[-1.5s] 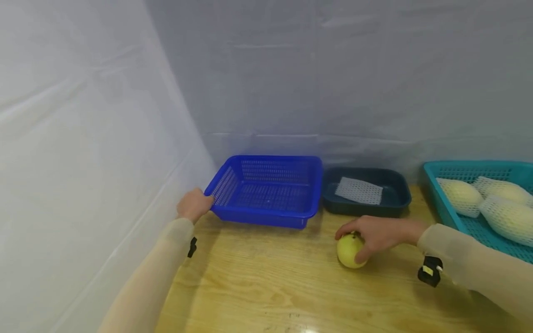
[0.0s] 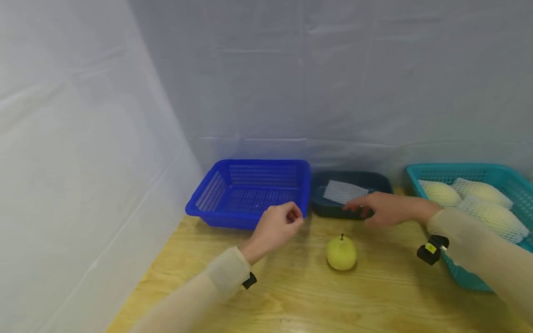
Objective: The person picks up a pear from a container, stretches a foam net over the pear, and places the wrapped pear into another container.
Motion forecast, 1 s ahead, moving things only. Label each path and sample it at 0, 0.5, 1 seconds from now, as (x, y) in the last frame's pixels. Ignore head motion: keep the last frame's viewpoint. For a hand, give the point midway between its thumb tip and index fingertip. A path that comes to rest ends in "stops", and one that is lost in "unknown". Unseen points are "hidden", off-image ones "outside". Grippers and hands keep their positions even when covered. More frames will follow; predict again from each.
right hand: (343, 213) (339, 186) unknown

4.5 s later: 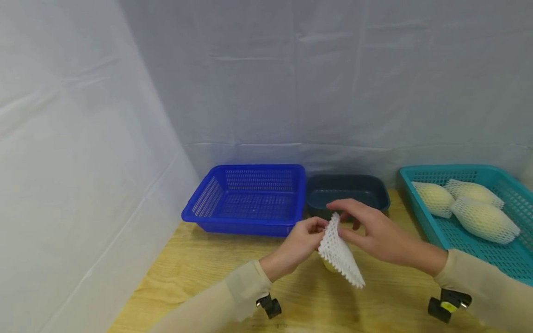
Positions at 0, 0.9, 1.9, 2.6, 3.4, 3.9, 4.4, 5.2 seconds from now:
white foam net: (339, 252) (343, 238) (338, 247) (339, 255) (340, 257) (338, 254) stops
left hand: (324, 228) (320, 230) (311, 237) (311, 245) (312, 245) (310, 241) (325, 251) (323, 250)
right hand: (323, 218) (336, 220) (339, 229) (340, 239) (343, 246) (340, 243) (336, 248) (332, 246)

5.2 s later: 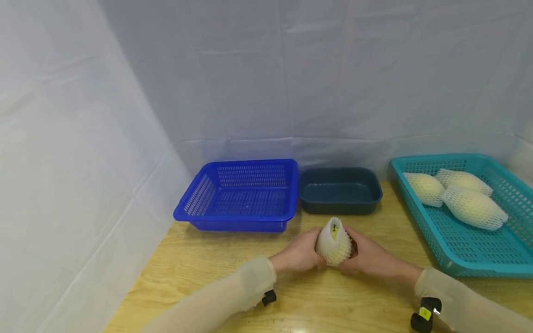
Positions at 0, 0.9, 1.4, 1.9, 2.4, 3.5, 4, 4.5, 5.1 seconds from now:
yellow pear: (334, 246) (335, 235) (333, 233) (336, 233) (329, 234) (332, 238) (331, 239) (328, 242) (333, 241)
white foam net: (334, 245) (335, 234) (332, 232) (335, 232) (328, 233) (332, 237) (331, 238) (328, 243) (333, 241)
left hand: (318, 245) (327, 231) (322, 230) (321, 230) (321, 224) (325, 229) stops
right hand: (327, 240) (330, 233) (335, 223) (333, 223) (329, 229) (331, 229) (329, 232) (333, 233) (330, 228)

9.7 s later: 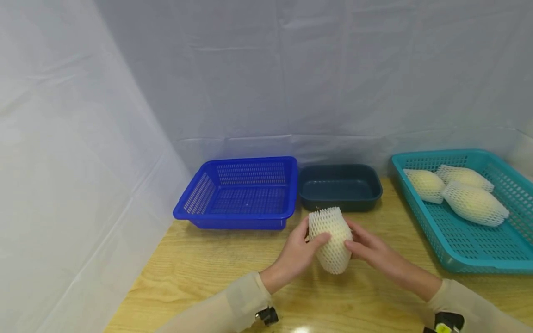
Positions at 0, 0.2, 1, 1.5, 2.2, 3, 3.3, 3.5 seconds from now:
yellow pear: (331, 240) (331, 240) (332, 237) (338, 242) (352, 239) (410, 193) (427, 182) hidden
white foam net: (331, 240) (331, 240) (332, 238) (338, 244) (353, 240) (409, 193) (426, 183) hidden
left hand: (317, 220) (316, 220) (328, 230) (331, 239) (337, 235) (369, 246) (391, 247) unknown
right hand: (332, 225) (332, 225) (329, 230) (329, 237) (339, 233) (394, 185) (411, 174) unknown

